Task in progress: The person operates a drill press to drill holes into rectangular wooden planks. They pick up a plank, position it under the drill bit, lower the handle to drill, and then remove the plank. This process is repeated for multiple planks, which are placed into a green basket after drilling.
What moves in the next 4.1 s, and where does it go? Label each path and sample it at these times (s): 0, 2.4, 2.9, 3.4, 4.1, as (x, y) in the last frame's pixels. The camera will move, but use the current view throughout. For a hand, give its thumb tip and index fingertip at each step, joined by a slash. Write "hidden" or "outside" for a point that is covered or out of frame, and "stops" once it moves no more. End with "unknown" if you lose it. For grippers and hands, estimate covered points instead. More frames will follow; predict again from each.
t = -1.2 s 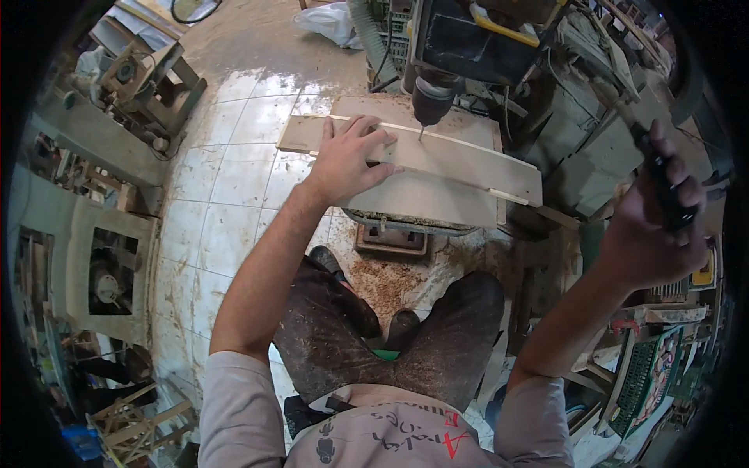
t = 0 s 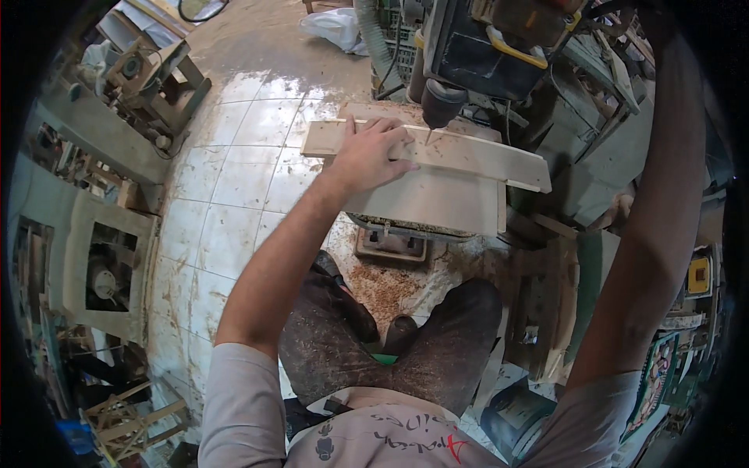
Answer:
rectangular wooden plank: (428, 149) (432, 145) (433, 145) (434, 152) (425, 250)
drill press feed handle with black grip: hidden (599, 179) (623, 77) outside hidden
left hand: (410, 169)/(404, 140) (417, 161)/(413, 135) (417, 163)/(410, 137) (412, 171)/(408, 145) (397, 282)/(392, 243)

